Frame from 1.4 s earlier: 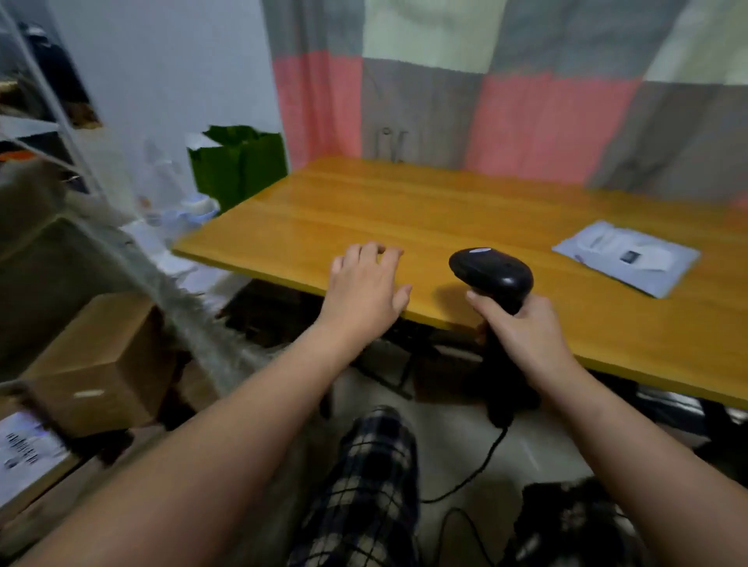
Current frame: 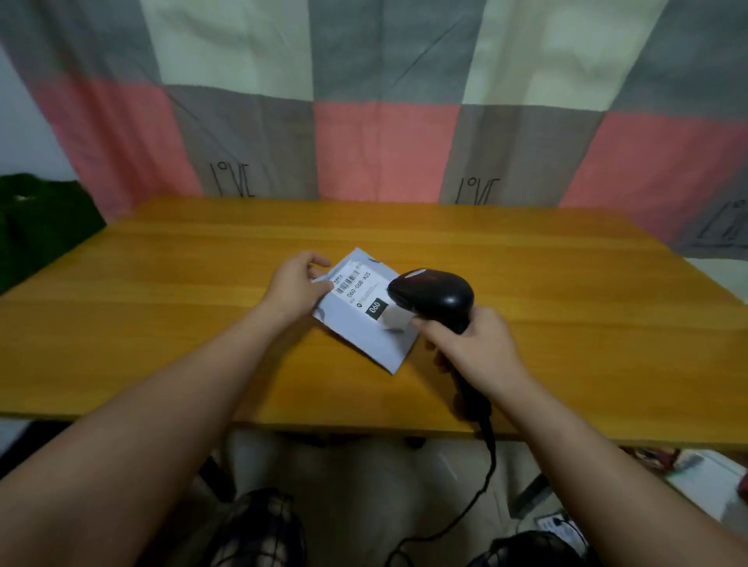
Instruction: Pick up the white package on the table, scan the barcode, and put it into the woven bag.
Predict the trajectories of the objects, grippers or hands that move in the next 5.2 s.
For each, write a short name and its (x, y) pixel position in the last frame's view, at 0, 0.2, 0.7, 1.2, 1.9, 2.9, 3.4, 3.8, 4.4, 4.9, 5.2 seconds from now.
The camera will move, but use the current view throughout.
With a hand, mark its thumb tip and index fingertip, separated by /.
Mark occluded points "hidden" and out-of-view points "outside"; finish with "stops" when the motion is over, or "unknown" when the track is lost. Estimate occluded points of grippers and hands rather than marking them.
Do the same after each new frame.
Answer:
white plastic mailer package: (369, 309) (284, 333) (232, 358) (252, 367) outside outside outside hidden hidden hidden hidden
black corded barcode scanner: (444, 313) (364, 345) (318, 360) (350, 354) (67, 516) outside outside outside outside outside outside
left hand: (328, 284)/(327, 267) (264, 279)/(267, 266) (236, 275)/(230, 258) (235, 287)/(236, 275) outside outside outside outside outside outside outside
right hand: (412, 318)/(430, 330) (327, 353)/(352, 367) (277, 371)/(304, 389) (316, 358)/(328, 376) outside/(34, 511) outside outside outside outside outside outside/(142, 545)

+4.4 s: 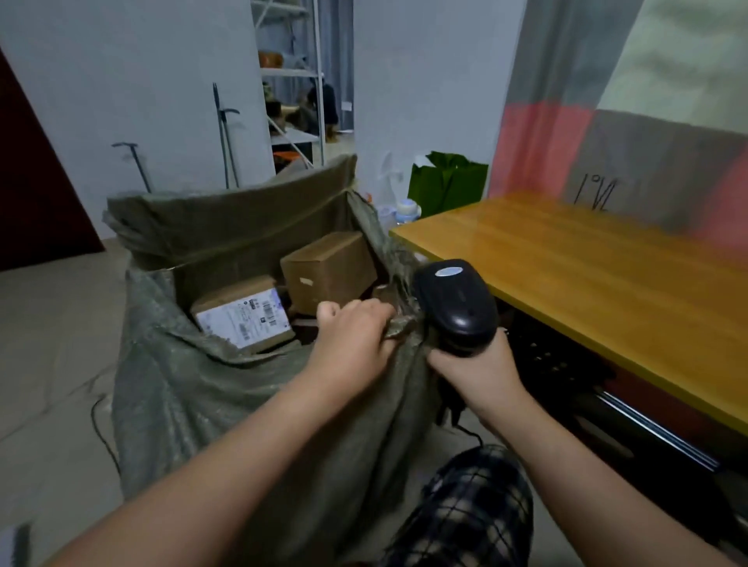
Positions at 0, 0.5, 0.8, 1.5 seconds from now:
black corded barcode scanner: (456, 313) (479, 349) (517, 355) outside
large gray-green woven bag: (269, 351) (277, 363) (282, 360) hidden
left hand: (399, 325)/(403, 323) (399, 358)/(393, 345) (448, 342)/(445, 324) (738, 319)/(738, 306)
right hand: (433, 350)/(436, 322) (464, 384)/(463, 355) (497, 371)/(526, 347) outside

